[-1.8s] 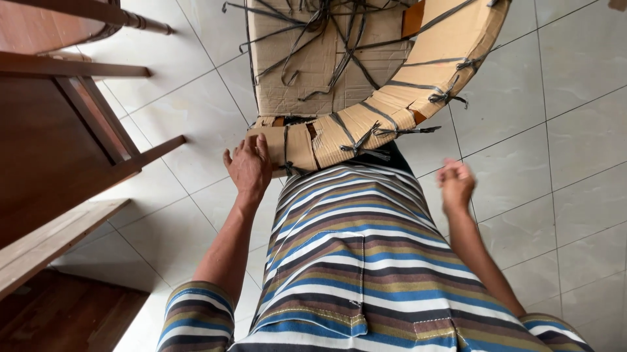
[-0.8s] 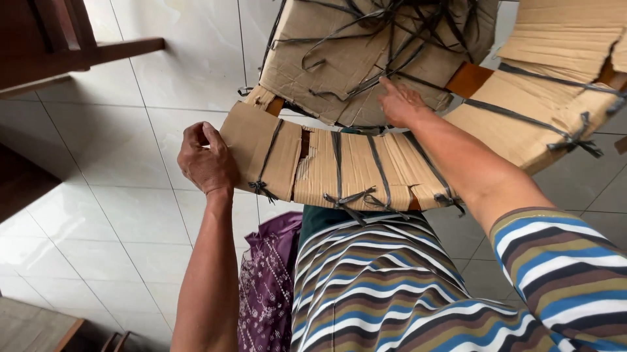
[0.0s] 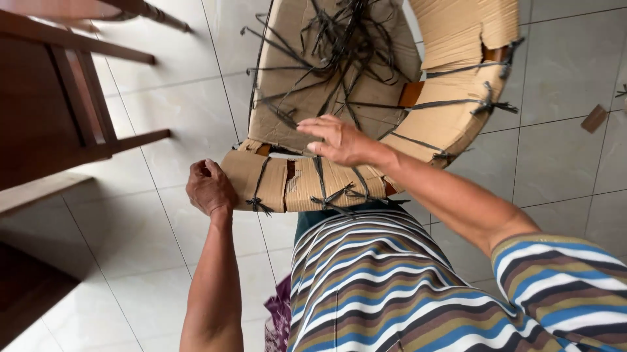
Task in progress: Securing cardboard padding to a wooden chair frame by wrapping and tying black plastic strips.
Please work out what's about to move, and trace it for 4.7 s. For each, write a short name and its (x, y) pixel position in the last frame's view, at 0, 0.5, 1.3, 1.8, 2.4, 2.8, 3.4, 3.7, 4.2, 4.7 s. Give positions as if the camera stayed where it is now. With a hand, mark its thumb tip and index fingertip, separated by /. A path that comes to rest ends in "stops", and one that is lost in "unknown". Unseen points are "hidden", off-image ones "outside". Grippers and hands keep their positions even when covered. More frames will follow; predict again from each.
black plastic strip: (286, 118) (324, 191) (435, 176) (497, 201) (478, 153) (487, 135) (551, 104) (606, 85) (579, 57) outside
left hand: (208, 162)/(209, 164) (221, 173)/(223, 169) (491, 219)/(494, 219) (443, 140)/(455, 140) (309, 108)/(326, 117) (355, 121)/(364, 108) (521, 83)/(519, 69) outside (489, 69)/(483, 86) (420, 88)/(420, 89)
right hand: (312, 146)/(301, 132) (341, 240)/(330, 213) (439, 251)/(438, 221) (575, 228)/(559, 237) (607, 161)/(597, 180) (621, 130)/(617, 151) outside (616, 120)/(581, 73) outside/(620, 54) outside

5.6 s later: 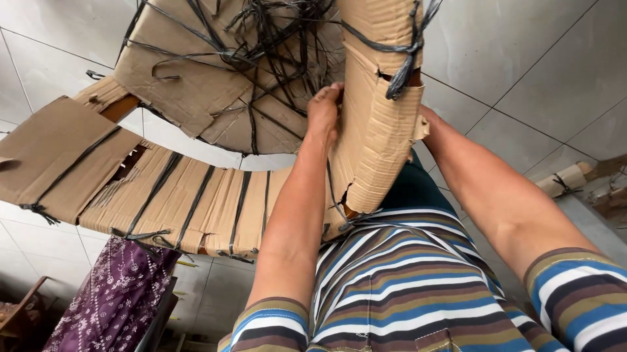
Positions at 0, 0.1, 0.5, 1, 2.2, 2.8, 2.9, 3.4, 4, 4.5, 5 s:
black plastic strip: (355, 107) (340, 94) (421, 136) (401, 164) (385, 156) (382, 184) (386, 177) (383, 155) (417, 175) (405, 161) (386, 151)
left hand: (335, 84)/(343, 85) (324, 87)/(330, 87) (281, 129)/(292, 127) (398, 168)/(398, 159) (375, 134)/(377, 147) (366, 160)/(359, 142) (383, 172)/(373, 164) (368, 168)/(358, 172) (405, 166)/(405, 155) (408, 169)/(411, 164) (399, 150)/(393, 148)
right hand: (387, 107)/(384, 112) (388, 105)/(385, 110) (445, 137)/(438, 145) (422, 178)/(424, 176) (396, 182)/(397, 173) (395, 176)/(390, 175) (393, 174)/(388, 171) (425, 148)/(421, 147) (447, 194)/(449, 199) (402, 162)/(389, 153) (401, 154)/(398, 157)

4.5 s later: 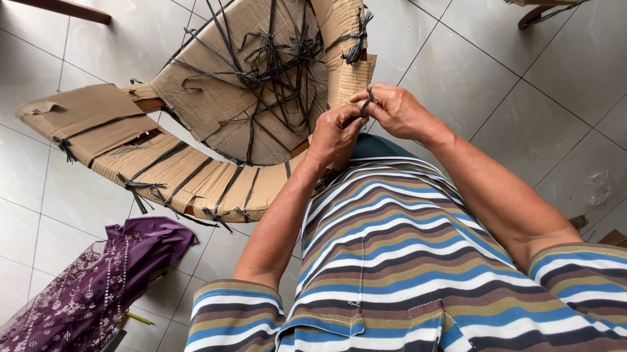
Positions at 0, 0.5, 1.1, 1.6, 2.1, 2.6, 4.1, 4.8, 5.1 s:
black plastic strip: (364, 108) (352, 105) (357, 102) (353, 106) (357, 111) (356, 110) hidden (348, 126) (348, 126)
left hand: (367, 117)/(369, 113) (361, 104)/(358, 107) (357, 122)/(347, 89) (355, 117)/(347, 91) (355, 118)/(353, 94) (354, 116)/(353, 114) (294, 148)/(297, 152) (282, 118)/(276, 126) (275, 119)/(275, 123)
right hand: (361, 104)/(353, 100) (362, 105)/(361, 109) (360, 105)/(362, 104) (358, 104)/(355, 105) (360, 114)/(363, 116) (360, 113)/(359, 118) (319, 87)/(315, 82) stops

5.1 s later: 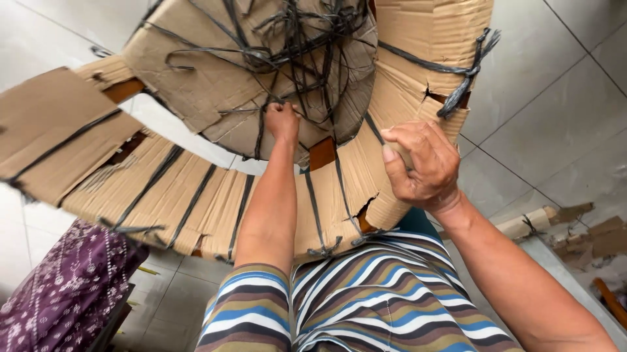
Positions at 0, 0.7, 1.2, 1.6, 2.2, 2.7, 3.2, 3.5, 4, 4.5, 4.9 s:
black plastic strip: (274, 106) (255, 166) (299, 198) (533, 213) (405, 124) (379, 223) (463, 318) (471, 340) (410, 245) (386, 203) (475, 280)
left hand: (288, 107)/(287, 112) (273, 171)/(276, 159) (207, 181)/(215, 173) (436, 229)/(432, 178) (333, 176)/(351, 166) (347, 191)/(275, 172) (459, 303)/(473, 249) outside/(481, 292) (255, 249)/(275, 219) (102, 225)/(100, 193) (438, 253)/(451, 240)
right hand: (386, 148)/(382, 137) (381, 166)/(367, 128) (425, 192)/(408, 216) (605, 210)/(563, 237) (432, 226)/(426, 171) (423, 235)/(425, 234) (476, 298)/(481, 305) (475, 310)/(482, 322) (510, 248)/(483, 255) (570, 182)/(560, 203) (522, 249)/(535, 170)

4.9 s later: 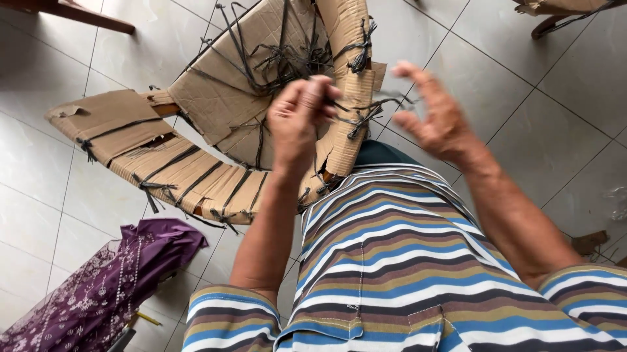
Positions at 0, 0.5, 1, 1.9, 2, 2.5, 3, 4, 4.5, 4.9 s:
black plastic strip: (348, 110) (361, 111) (446, 159) (320, 136) (315, 133) (274, 118) (370, 174) (341, 158) (340, 153) (329, 155)
left hand: (319, 86)/(329, 84) (324, 100)/(332, 104) (315, 133)/(317, 131) (319, 130)/(321, 132) (308, 123)/(309, 125) (280, 121)/(284, 125) (274, 138)/(278, 138) (352, 157)/(351, 165) (341, 140)/(343, 150) (331, 135)/(337, 146)
right hand: (393, 114)/(396, 72) (399, 120)/(388, 123) (469, 134)/(467, 133) (355, 150)/(357, 150) (357, 153)/(359, 151) (390, 169)/(389, 179) (393, 187)/(389, 194) (340, 156)/(344, 156) (341, 160)/(340, 147) (333, 159)/(335, 161)

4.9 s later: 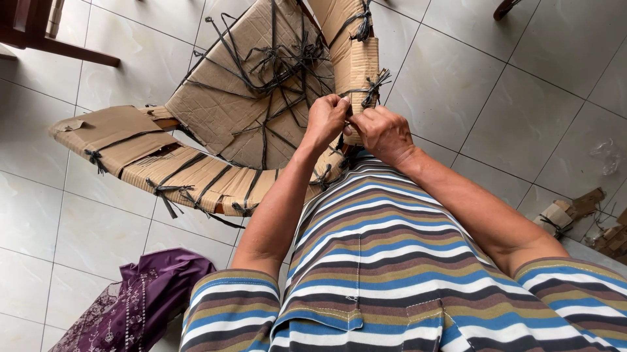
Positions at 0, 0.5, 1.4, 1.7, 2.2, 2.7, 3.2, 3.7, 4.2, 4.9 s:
black plastic strip: (348, 119) (359, 117) (380, 124) (378, 113) (362, 108) (363, 105) (363, 117) (360, 116) (364, 122) (358, 127)
left hand: (347, 99)/(353, 110) (364, 124)/(359, 124) (363, 111)/(368, 116) (377, 119)/(378, 113) (367, 116)/(367, 116) (364, 123)/(355, 103) (361, 121)/(360, 103) (365, 124)/(361, 119) (354, 126)/(347, 128) (304, 145)/(304, 149)
right hand: (353, 121)/(355, 123) (365, 118)/(361, 117) (418, 118)/(419, 129) (385, 108)/(390, 119) (374, 110)/(362, 109) (367, 110)/(369, 110) (366, 120)/(365, 116) (367, 117)/(364, 120) (379, 113)/(382, 117) (359, 36)/(365, 15)

